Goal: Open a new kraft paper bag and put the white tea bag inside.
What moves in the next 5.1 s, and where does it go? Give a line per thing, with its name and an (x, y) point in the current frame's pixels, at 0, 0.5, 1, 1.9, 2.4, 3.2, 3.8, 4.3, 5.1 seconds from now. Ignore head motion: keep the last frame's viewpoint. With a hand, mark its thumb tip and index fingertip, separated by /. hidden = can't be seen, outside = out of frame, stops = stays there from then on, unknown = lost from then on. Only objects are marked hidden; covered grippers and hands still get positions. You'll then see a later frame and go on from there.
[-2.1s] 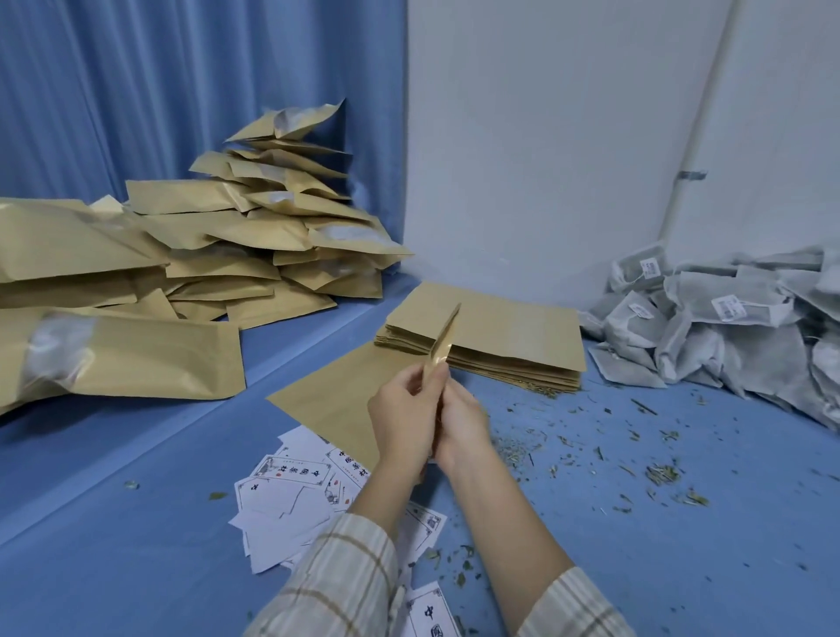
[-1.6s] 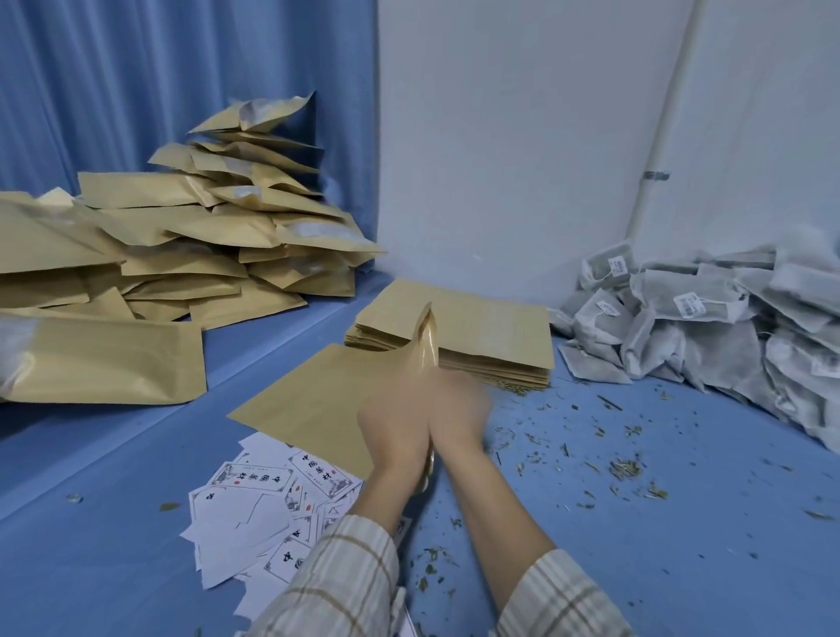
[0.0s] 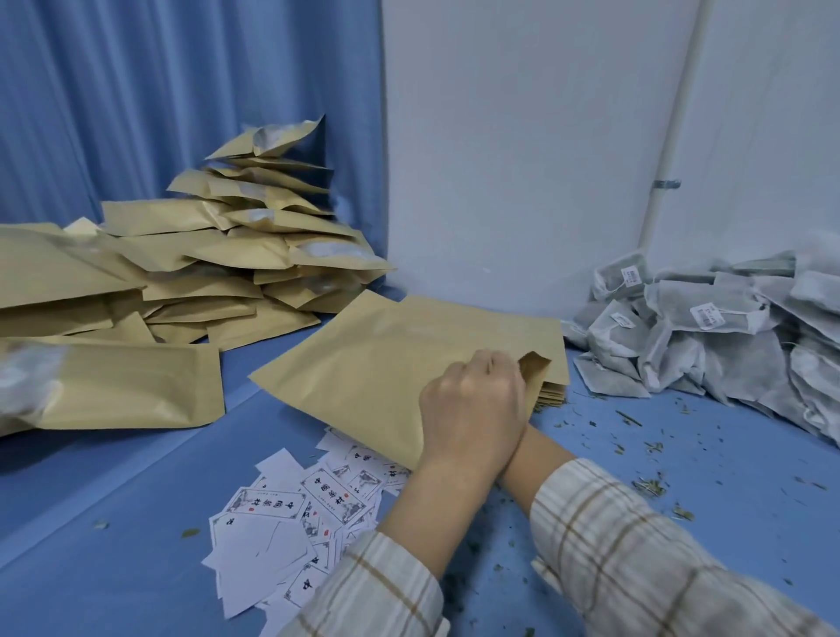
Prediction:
kraft paper bag with window: (374, 374) (409, 380) (466, 345) (488, 357) (497, 360) (485, 356) (506, 343) (532, 341) (497, 361)
white tea bag: (609, 378) (609, 378) (620, 368) (638, 351) hidden hidden hidden hidden hidden
left hand: (501, 372)/(495, 391) (495, 379)/(506, 319) (544, 356)/(552, 312) (550, 354)/(558, 308) (559, 353)/(565, 312) (546, 347)/(552, 302) (566, 338)/(570, 291) (597, 354)/(610, 307) (555, 349)/(570, 310)

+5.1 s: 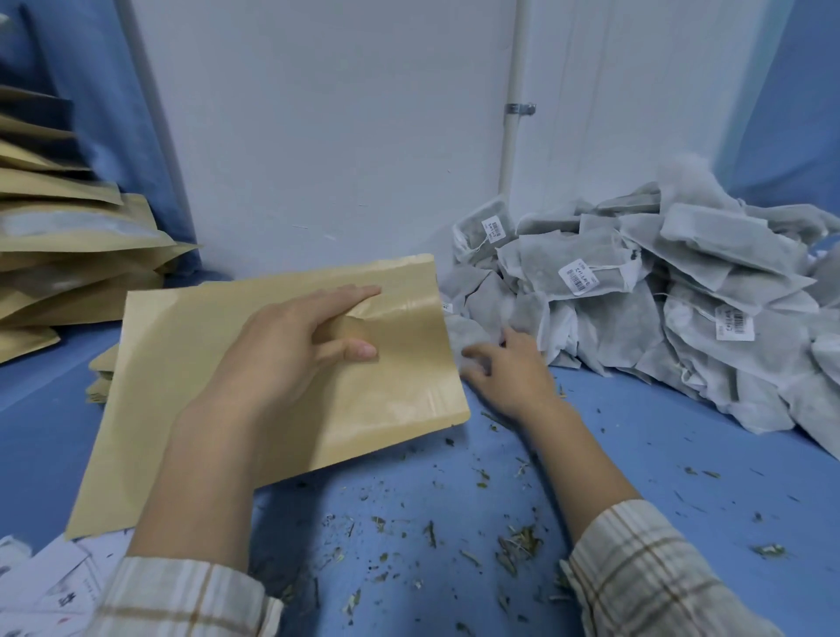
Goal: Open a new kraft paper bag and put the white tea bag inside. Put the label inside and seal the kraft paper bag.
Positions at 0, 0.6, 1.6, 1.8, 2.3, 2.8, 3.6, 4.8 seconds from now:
kraft paper bag with window: (276, 387) (261, 394) (271, 393) (273, 397) (274, 396) (323, 401) (302, 399) outside
white tea bag: (466, 338) (472, 316) hidden hidden hidden hidden hidden hidden
white tea bag: (562, 331) hidden (531, 321) (529, 320) (470, 291) hidden hidden hidden
white tea bag: (576, 265) (576, 265) (576, 265) (576, 265) (576, 265) (576, 265) (534, 361) hidden
left hand: (375, 348)/(388, 285) (366, 351)/(372, 286) (370, 353)/(379, 287) (374, 353)/(383, 288) (376, 348)/(383, 281) (420, 387)/(439, 316) (403, 361)/(415, 295) (19, 526)/(110, 382)
right hand: (468, 364)/(468, 346) (494, 308)/(478, 313) (509, 340)/(527, 332) (508, 332)/(514, 331) (481, 281)/(508, 247) (440, 372)/(424, 371) (520, 356)/(510, 328) unknown

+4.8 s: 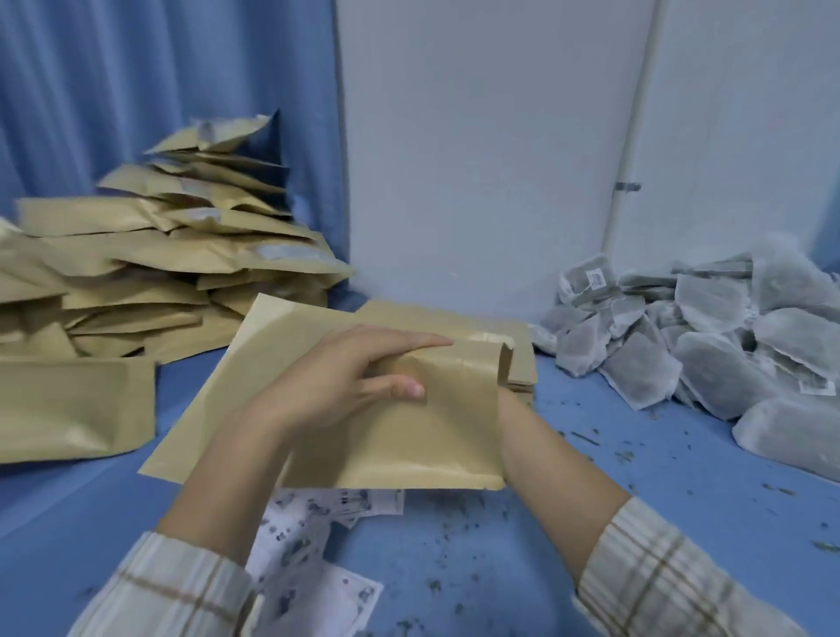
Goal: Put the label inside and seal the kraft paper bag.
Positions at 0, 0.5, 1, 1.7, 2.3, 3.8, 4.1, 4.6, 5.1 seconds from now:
kraft paper bag with window: (341, 401) (35, 523) (90, 490) (132, 464) (241, 368) (369, 387) (371, 379) stops
white printed label: hidden (316, 481) (345, 469) (351, 436) hidden hidden hidden hidden hidden
left hand: (436, 388)/(455, 340) (242, 482)/(242, 389) (279, 402)/(272, 433) (278, 372)/(285, 384) (308, 288)/(305, 228) (264, 213)/(285, 255) (279, 207)/(293, 243) (283, 204)/(273, 225) (277, 196)/(264, 257)

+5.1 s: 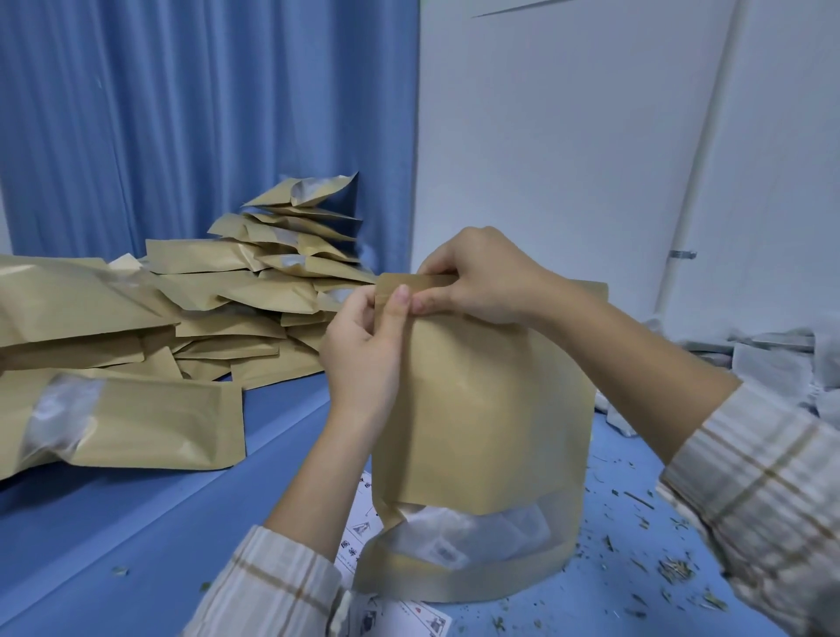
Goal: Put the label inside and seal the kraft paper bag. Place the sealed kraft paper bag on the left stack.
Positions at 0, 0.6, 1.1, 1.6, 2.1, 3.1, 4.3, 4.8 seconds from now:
kraft paper bag with window: (483, 433) (475, 431) (463, 433) (458, 435) (449, 418) (118, 367) stops
kraft paper bag with window: (553, 399) (553, 399) (553, 399) (553, 399) (553, 399) (553, 399) (452, 391) (394, 358)
left hand: (402, 283)/(388, 328) (383, 289)/(362, 322) (360, 288)/(342, 317) (354, 294)/(346, 313) (395, 370)/(385, 357) (202, 372)/(238, 380) (459, 398)/(467, 394) (348, 426)/(402, 354)
right hand: (399, 302)/(424, 301) (442, 313)/(453, 301) (488, 315)/(515, 309) (536, 313)/(568, 316) (526, 399)/(511, 385) (225, 320)/(221, 362) (476, 432)/(463, 410) (497, 376)/(475, 385)

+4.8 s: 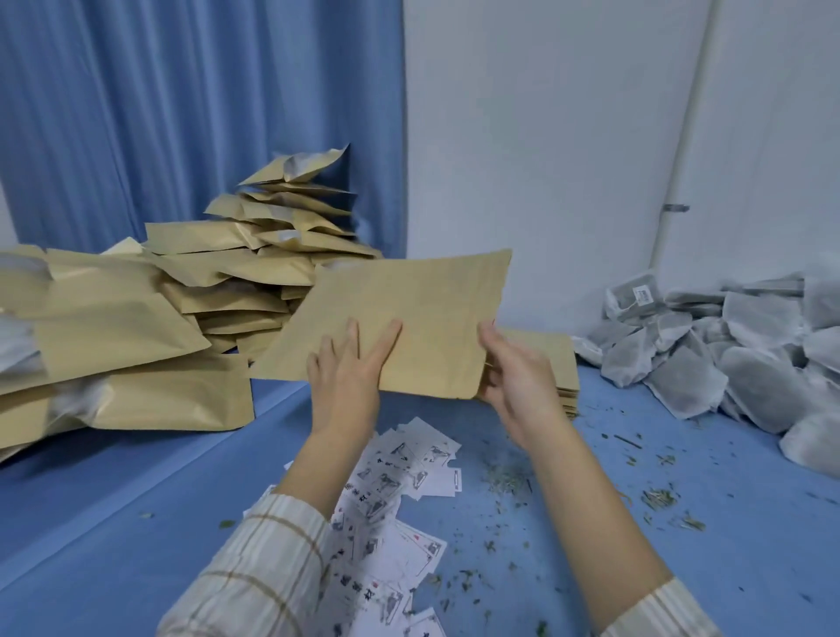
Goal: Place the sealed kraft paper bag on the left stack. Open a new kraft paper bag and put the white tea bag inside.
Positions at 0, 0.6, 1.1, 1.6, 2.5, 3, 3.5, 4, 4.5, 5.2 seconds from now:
kraft paper bag with window: (394, 326) (382, 413) (378, 425) (368, 425) (398, 386) (386, 365) (433, 388) (528, 434) (509, 437) (528, 427)
white tea bag: (812, 441) (812, 441) (812, 441) (812, 441) (812, 441) (812, 441) (812, 441) (812, 441) (836, 433) hidden
left hand: (345, 378)/(392, 308) (469, 431)/(476, 398) (491, 407)/(470, 408) (456, 411)/(457, 432) (466, 435)/(484, 421) (516, 376)/(504, 299) (606, 395)/(607, 337) (745, 432)/(741, 374) (747, 448)/(734, 392) (773, 429)/(770, 375)
right hand: (481, 321)/(461, 331) (484, 411)/(473, 411) (473, 449)/(467, 443) (479, 420)/(480, 438) (492, 388)/(487, 392) (506, 403)/(520, 418) (590, 369)/(576, 377) (766, 429)/(748, 413) outside (781, 404)/(761, 390)

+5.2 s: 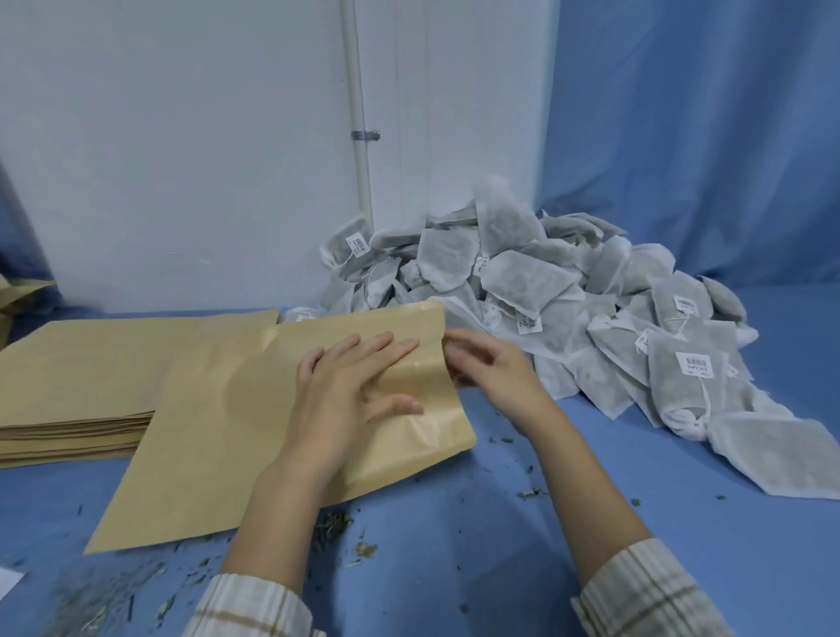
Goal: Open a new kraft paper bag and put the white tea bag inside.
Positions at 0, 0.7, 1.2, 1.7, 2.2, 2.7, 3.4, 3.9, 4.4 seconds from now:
kraft paper bag with window: (289, 420) (247, 429) (263, 413) (212, 435) (218, 437) (259, 416) (186, 443) (200, 438) (206, 443)
white tea bag: hidden (466, 365) (466, 365) (449, 329) (400, 339) hidden hidden hidden hidden
white tea bag: hidden hidden hidden (384, 327) (384, 327) (384, 327) (390, 342) (376, 347) hidden
left hand: (425, 402)/(419, 334) (380, 375)/(361, 316) (396, 376)/(375, 301) (361, 375)/(350, 317) (363, 384)/(345, 323) (399, 406)/(406, 352) (336, 380)/(320, 326) (338, 382)/(320, 320) (349, 384)/(332, 330)
right hand: (449, 357)/(432, 345) (493, 319)/(513, 308) (407, 367)/(405, 358) (456, 361)/(455, 341) (401, 359)/(414, 327) (373, 410)/(364, 401) (412, 347)/(422, 337) (394, 340)/(385, 326) (380, 321)/(364, 330)

